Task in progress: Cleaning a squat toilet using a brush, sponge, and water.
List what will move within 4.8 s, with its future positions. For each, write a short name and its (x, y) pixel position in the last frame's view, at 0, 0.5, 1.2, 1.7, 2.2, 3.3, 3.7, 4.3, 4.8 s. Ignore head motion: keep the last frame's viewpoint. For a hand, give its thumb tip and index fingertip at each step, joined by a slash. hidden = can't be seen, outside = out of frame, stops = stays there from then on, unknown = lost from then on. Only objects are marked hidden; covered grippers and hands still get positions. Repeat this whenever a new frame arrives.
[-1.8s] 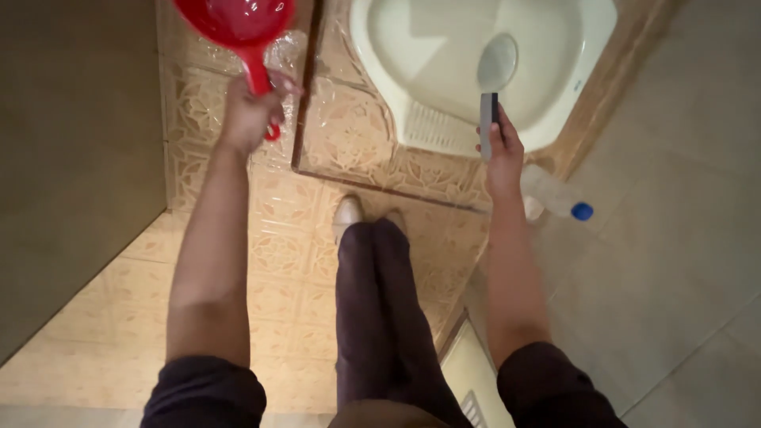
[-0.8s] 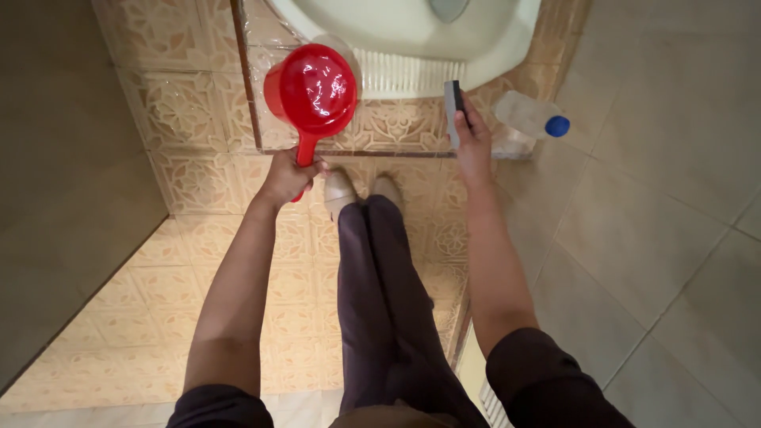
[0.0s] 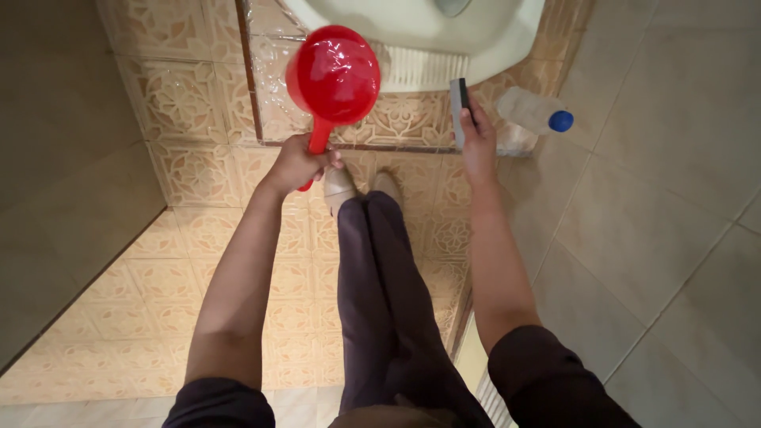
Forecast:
red plastic water dipper: (334, 81) (248, 82) (204, 106) (186, 102) (180, 94) (196, 85) stops
black and gray sponge: (460, 109) (378, 86) (371, 94) (365, 71) (390, 64) (421, 56) (411, 56) (450, 66) (415, 61)
left hand: (336, 154)/(332, 156) (300, 161)/(292, 164) (274, 172)/(264, 177) (262, 168)/(253, 174) (256, 162)/(248, 170) (267, 154)/(257, 162) (266, 154)/(258, 163) (271, 155)/(262, 162) (273, 154)/(264, 161)
right hand: (462, 110)/(465, 92) (383, 108)/(377, 82) (370, 115)/(363, 89) (365, 92)/(360, 66) (384, 87)/(384, 60) (414, 75)/(415, 52) (409, 73)/(408, 51) (435, 75)/(443, 59) (420, 72)/(424, 53)

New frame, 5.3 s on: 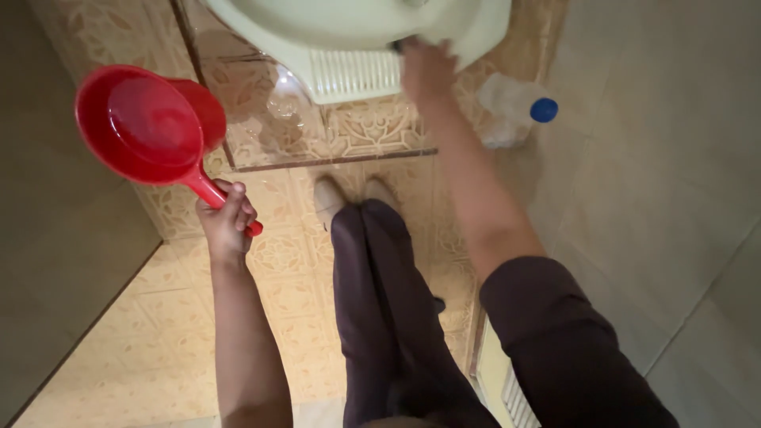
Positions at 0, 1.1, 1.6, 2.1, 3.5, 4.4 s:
red plastic water dipper: (150, 127) (150, 131) (148, 142) (139, 145) (140, 161) (147, 165)
black and gray sponge: (407, 46) (395, 91) (391, 72) (371, 98) (375, 102) (370, 91)
left hand: (241, 184)/(233, 194) (245, 191)/(238, 202) (240, 195)/(233, 205) (233, 196)/(226, 207) (231, 205)/(226, 216) (237, 208)/(232, 218)
right hand: (406, 62)/(405, 40) (394, 116)/(390, 89) (387, 99)/(386, 72) (372, 109)/(366, 82) stops

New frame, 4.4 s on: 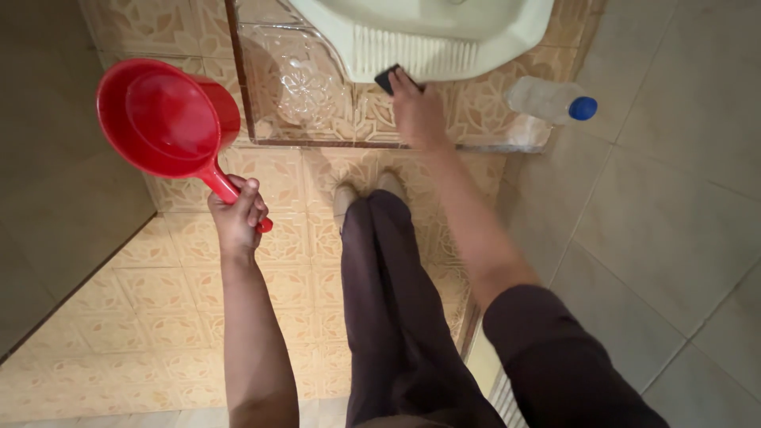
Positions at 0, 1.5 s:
black and gray sponge: (396, 81) (398, 66)

